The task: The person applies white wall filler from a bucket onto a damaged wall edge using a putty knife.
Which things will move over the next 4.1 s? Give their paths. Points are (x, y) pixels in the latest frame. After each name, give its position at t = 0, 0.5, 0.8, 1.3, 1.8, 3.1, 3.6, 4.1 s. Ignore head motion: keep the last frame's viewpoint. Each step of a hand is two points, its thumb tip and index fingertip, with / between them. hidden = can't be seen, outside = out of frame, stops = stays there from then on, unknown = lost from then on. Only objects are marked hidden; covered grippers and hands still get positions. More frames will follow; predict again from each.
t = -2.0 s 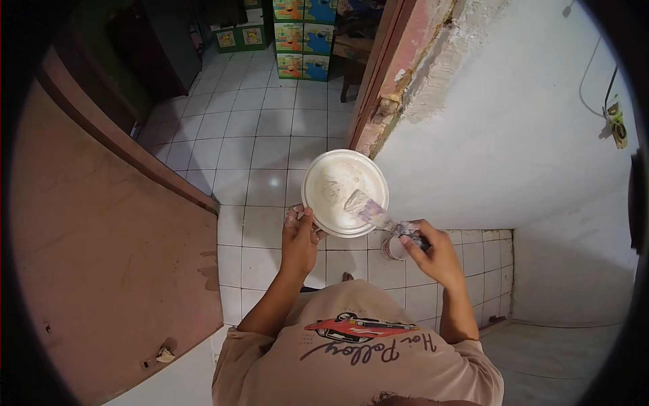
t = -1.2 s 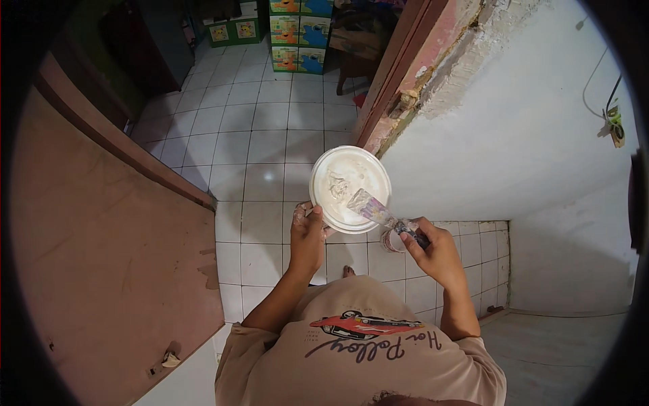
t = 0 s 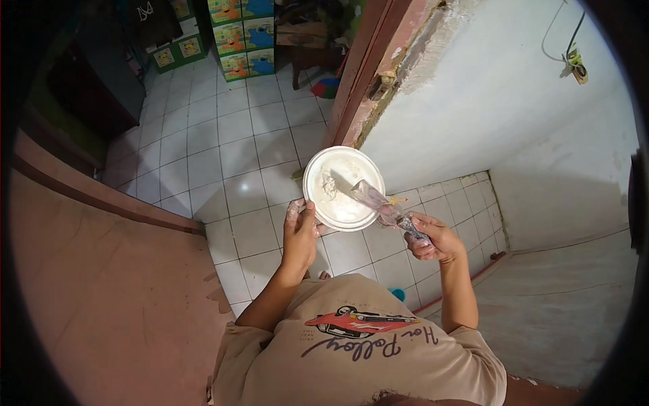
round white plastic bucket lid: (344, 189) (343, 200) (340, 194) (322, 184) (324, 186) stops
putty knife with dark handle: (390, 212) (431, 169) (501, 76) outside outside (498, 4) (488, 10) (477, 24)
left hand: (309, 205)/(311, 199) (306, 208)/(308, 206) (302, 198)/(306, 197) (285, 192)/(288, 188) stops
right hand: (416, 220)/(404, 224) (446, 191)/(432, 185) (499, 106)/(497, 93) (503, 18)/(510, 14) (492, 25)/(501, 22) (490, 29)/(502, 28) (479, 32)/(487, 33) (469, 49)/(481, 44)

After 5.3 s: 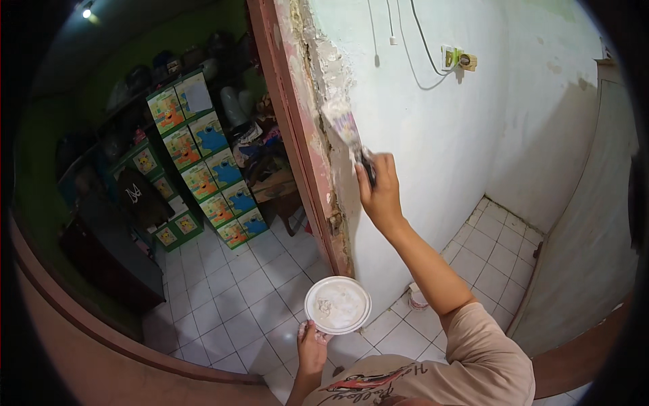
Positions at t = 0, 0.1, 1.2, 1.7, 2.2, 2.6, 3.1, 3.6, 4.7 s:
round white plastic bucket lid: (338, 306) (337, 306) (360, 297) (374, 307) (381, 306) (380, 305) (382, 313) (383, 314) (347, 318)
putty knife with dark handle: (354, 143) (357, 160) (387, 312) (395, 292) (400, 285) (397, 291) (400, 297) (396, 303) (372, 118)
left hand: (313, 322)/(315, 320) (312, 322)/(314, 320) (332, 311)/(335, 305) (347, 314)/(350, 312) (354, 315)/(357, 310) (355, 313)/(358, 309) (358, 317)/(362, 314) (358, 317)/(361, 316) (321, 332)/(324, 327)
right hand: (360, 162)/(366, 149) (365, 185)/(370, 171) (405, 321)/(407, 324) (413, 287)/(414, 286) (410, 278)/(414, 281) (410, 286)/(410, 290) (413, 294)/(412, 296) (412, 300)/(411, 305) (393, 135)/(389, 116)

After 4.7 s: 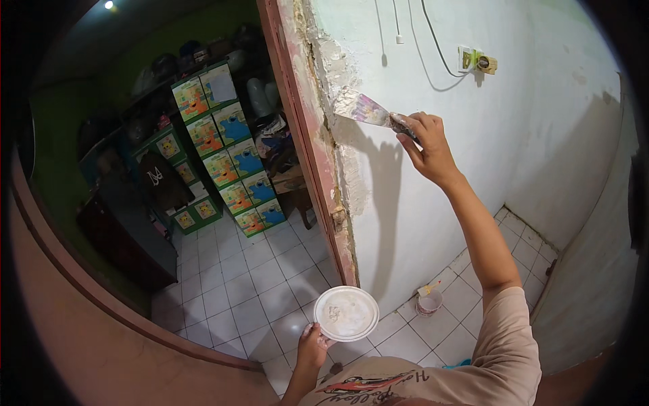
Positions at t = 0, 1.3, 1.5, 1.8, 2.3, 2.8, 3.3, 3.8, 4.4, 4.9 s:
round white plastic bucket lid: (346, 314) (350, 308) (357, 306) (357, 303) (354, 301) (353, 300) (353, 300) (354, 298) (353, 301) (353, 304)
putty knife with dark handle: (381, 117) (373, 76) (378, 88) (368, 73) (367, 81) (367, 100) (358, 117) (361, 121) (355, 120) (352, 122)
left hand: (318, 324)/(322, 320) (328, 329)/(328, 328) (335, 329)/(336, 326) (336, 326)/(337, 322) (336, 326)/(335, 322) (333, 324)/(331, 321) (331, 322)/(330, 320) (331, 321)/(333, 317) (333, 322)/(332, 320) (333, 326)/(332, 324)
right hand: (403, 135)/(399, 116) (396, 98)/(388, 78) (401, 104)/(393, 85) (392, 92)/(385, 72) (387, 104)/(383, 83) (382, 124)/(382, 107) (366, 141)/(370, 124) (368, 146)/(372, 128) (363, 149)/(367, 130) (359, 149)/(363, 131)

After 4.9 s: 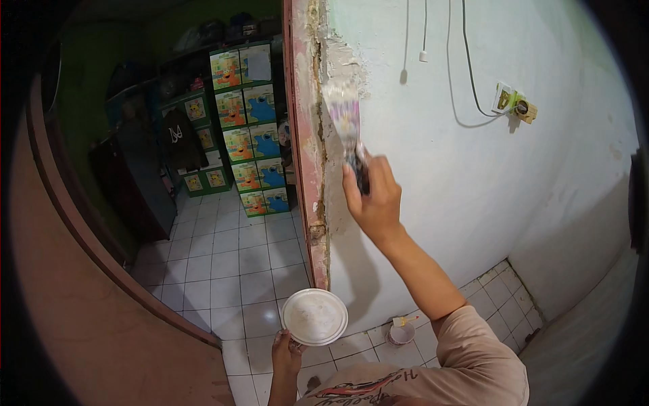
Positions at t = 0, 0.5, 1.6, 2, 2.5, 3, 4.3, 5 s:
round white plastic bucket lid: (314, 317) (316, 318) (315, 316) (314, 313) (310, 304) (317, 307) (332, 316) (334, 319)
putty knife with dark handle: (350, 137) (346, 141) (360, 159) (356, 210) (363, 306) (369, 285) (370, 292) (371, 297)
left hand: (288, 331)/(288, 329) (289, 332)/(289, 330) (289, 331)/(289, 329) (286, 329)/(289, 324) (282, 324)/(285, 319) (288, 323)/(293, 318) (302, 331)/(306, 328) (304, 332)/(309, 329)
right hand: (351, 168)/(361, 150) (347, 171)/(357, 150) (357, 189)/(368, 172) (361, 239)/(365, 222) (385, 313)/(381, 303) (389, 292)/(384, 282) (388, 289)/(380, 285) (390, 294)/(382, 290)

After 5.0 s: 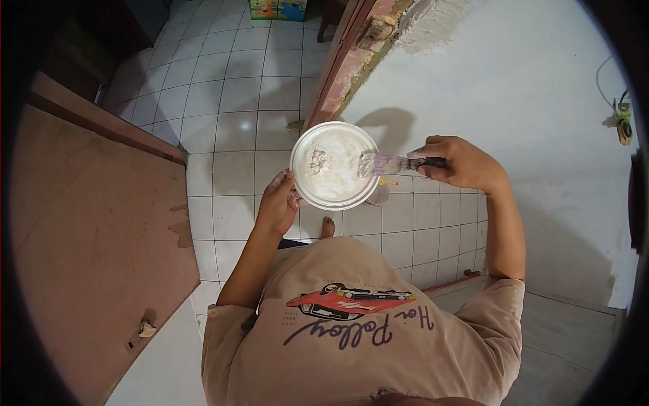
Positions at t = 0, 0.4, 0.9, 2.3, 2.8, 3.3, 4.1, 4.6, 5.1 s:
round white plastic bucket lid: (335, 165) (333, 168) (340, 169) (353, 193) (353, 192) (354, 191) (356, 182) (351, 175) (342, 166)
putty knife with dark handle: (402, 162) (402, 166) (394, 162) (390, 147) (381, 138) (361, 154) (379, 157) (405, 179) (400, 187)
left hand: (290, 173)/(297, 171) (290, 174)/(297, 171) (293, 175)/(301, 171) (310, 176)/(317, 176) (314, 173)/(323, 173) (318, 172)/(326, 173) (316, 166)/(324, 166) (308, 163)/(315, 163) (301, 166)/(309, 163)
right hand: (428, 173)/(419, 160) (424, 178)/(415, 166) (419, 174)/(412, 162) (420, 141)/(407, 133) (409, 125)/(393, 124) (383, 147)/(382, 147) (408, 174)/(399, 159) (432, 184)/(424, 173) (423, 197)/(417, 184)

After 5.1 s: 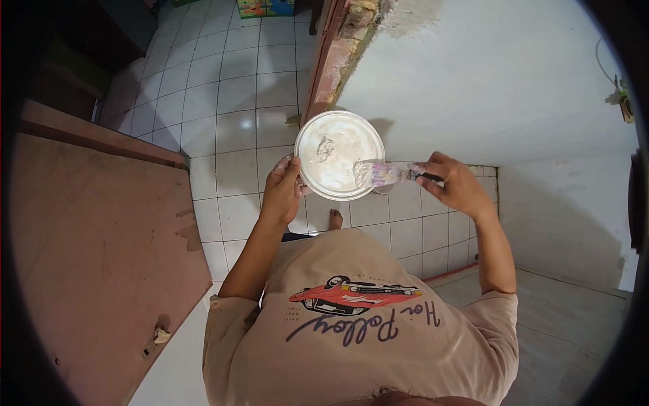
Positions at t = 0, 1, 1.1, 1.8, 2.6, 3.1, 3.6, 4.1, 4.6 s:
round white plastic bucket lid: (340, 155) (346, 143) (345, 140) (333, 144) (332, 147) (333, 145) (323, 143) (325, 142) (329, 138)
putty knife with dark handle: (400, 173) (407, 157) (413, 152) outside hidden hidden outside outside (487, 8)
left hand: (298, 159)/(306, 155) (300, 150)/(305, 147) (299, 149)/(305, 146) (287, 155)/(291, 153) (289, 158)/(293, 156) (288, 155)/(293, 153) (279, 156)/(284, 152) (280, 155)/(286, 152) (282, 152)/(288, 149)
right hand: (425, 182)/(417, 169) (420, 182)/(427, 167) (425, 178)/(432, 163) (554, 21)/(531, 28) (570, 22)/(547, 17) (551, 7)/(529, 11) (508, 20)/(486, 22) (491, 33)/(474, 39) (492, 49)/(511, 26)

